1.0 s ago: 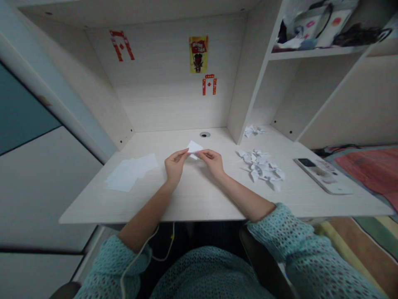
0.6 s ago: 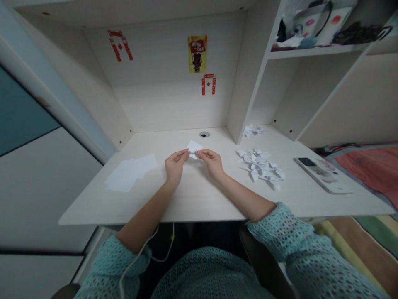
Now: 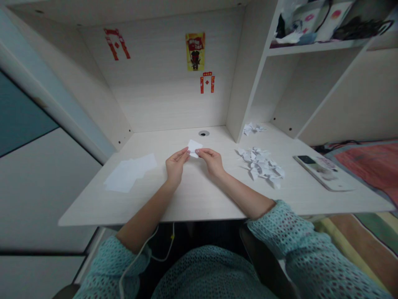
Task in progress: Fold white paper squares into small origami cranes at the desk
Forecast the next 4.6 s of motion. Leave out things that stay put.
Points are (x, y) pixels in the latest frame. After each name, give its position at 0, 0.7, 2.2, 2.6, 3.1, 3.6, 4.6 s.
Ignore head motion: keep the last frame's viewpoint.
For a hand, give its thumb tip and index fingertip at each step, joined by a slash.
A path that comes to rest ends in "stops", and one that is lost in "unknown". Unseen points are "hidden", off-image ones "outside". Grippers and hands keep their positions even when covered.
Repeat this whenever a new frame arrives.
small folded white paper: (194, 148) (192, 149) (193, 151) (193, 150) (195, 160) (192, 153) (193, 152)
left hand: (189, 153)/(187, 149) (193, 155)/(184, 149) (190, 154)/(187, 149) (189, 154)/(189, 150) (194, 156)/(194, 154) (191, 155)/(183, 145) (191, 155)/(190, 149)

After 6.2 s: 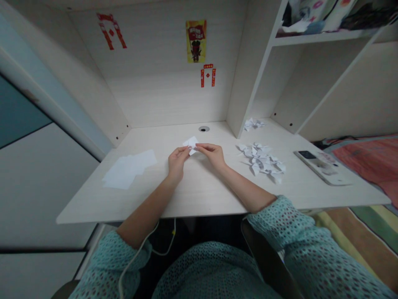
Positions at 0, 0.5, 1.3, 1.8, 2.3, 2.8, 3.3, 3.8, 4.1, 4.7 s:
small folded white paper: (192, 145) (191, 144) (190, 145) (192, 146) (190, 147) (192, 148) (192, 147) (190, 149) (190, 149) (191, 154)
left hand: (190, 149)/(188, 149) (190, 149)/(188, 149) (189, 148)/(187, 148) (192, 150)/(188, 149) (194, 152)/(182, 149) (192, 151)/(183, 142) (192, 151)/(187, 143) (191, 149)/(190, 151) (188, 148)/(189, 154) (191, 152)/(187, 147)
right hand: (196, 149)/(196, 146) (197, 148)/(197, 145) (198, 149)/(197, 146) (198, 148)/(200, 147) (199, 148)/(208, 149) (199, 148)/(207, 148) (196, 148)/(196, 149) (193, 154)/(194, 154) (194, 152)/(194, 153) (194, 153)/(193, 146)

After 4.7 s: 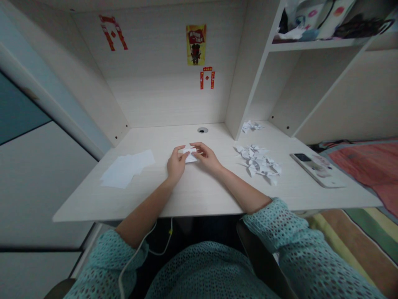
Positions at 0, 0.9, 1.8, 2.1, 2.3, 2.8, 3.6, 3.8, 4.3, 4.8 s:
small folded white paper: (189, 154) (190, 151) (192, 150) (192, 150) (192, 151) (194, 146) stops
left hand: (189, 153)/(185, 148) (191, 152)/(191, 153) (189, 151)/(190, 151) (190, 151)/(190, 150) (190, 151)/(190, 151) (191, 151)/(190, 145) stops
right hand: (192, 154)/(190, 147) (193, 154)/(193, 149) (194, 152)/(196, 153) (194, 152)/(196, 152) (194, 153)/(195, 152) (196, 149)/(197, 148) (196, 150)/(197, 150) (196, 150)/(197, 150) (195, 150)/(197, 148) (197, 150)/(200, 148)

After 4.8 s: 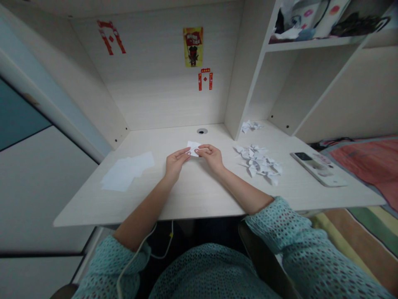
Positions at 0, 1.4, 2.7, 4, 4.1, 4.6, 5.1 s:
left hand: (191, 154)/(190, 149) (192, 154)/(188, 147) (192, 156)/(188, 142) (188, 151)/(184, 144) stops

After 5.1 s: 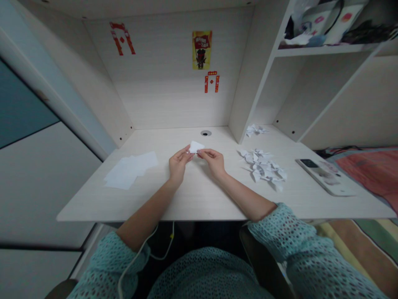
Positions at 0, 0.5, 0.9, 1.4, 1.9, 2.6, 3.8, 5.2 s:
small folded white paper: (196, 147) (196, 148) (197, 149) (195, 149) (201, 154) (198, 155) (193, 150) (191, 149)
left hand: (191, 152)/(189, 146) (194, 153)/(192, 149) (195, 154)/(190, 155) (193, 153)/(184, 151) (195, 153)/(195, 150) (197, 161)/(197, 150) (194, 154)/(193, 153) (190, 151)/(189, 152)
right hand: (199, 152)/(200, 151) (200, 152)/(200, 151) (198, 155)/(205, 151) (200, 154)/(206, 152) (208, 151)/(205, 152) (203, 151)/(198, 150) (198, 155)/(198, 154) (198, 156)/(198, 153)

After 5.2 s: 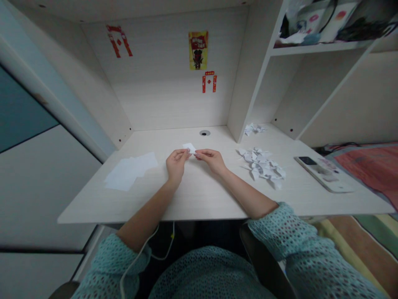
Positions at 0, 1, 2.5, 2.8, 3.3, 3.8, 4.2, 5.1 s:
small folded white paper: (190, 149) (191, 149) (193, 156) (191, 156) (191, 156) (190, 156) (190, 157) (192, 155)
right hand: (197, 156)/(196, 153) (199, 154)/(207, 151) (193, 158)/(193, 156) (194, 159)/(191, 154) (194, 160)/(190, 153) (197, 161)/(192, 148) (197, 162)/(192, 148) (197, 156)/(196, 156)

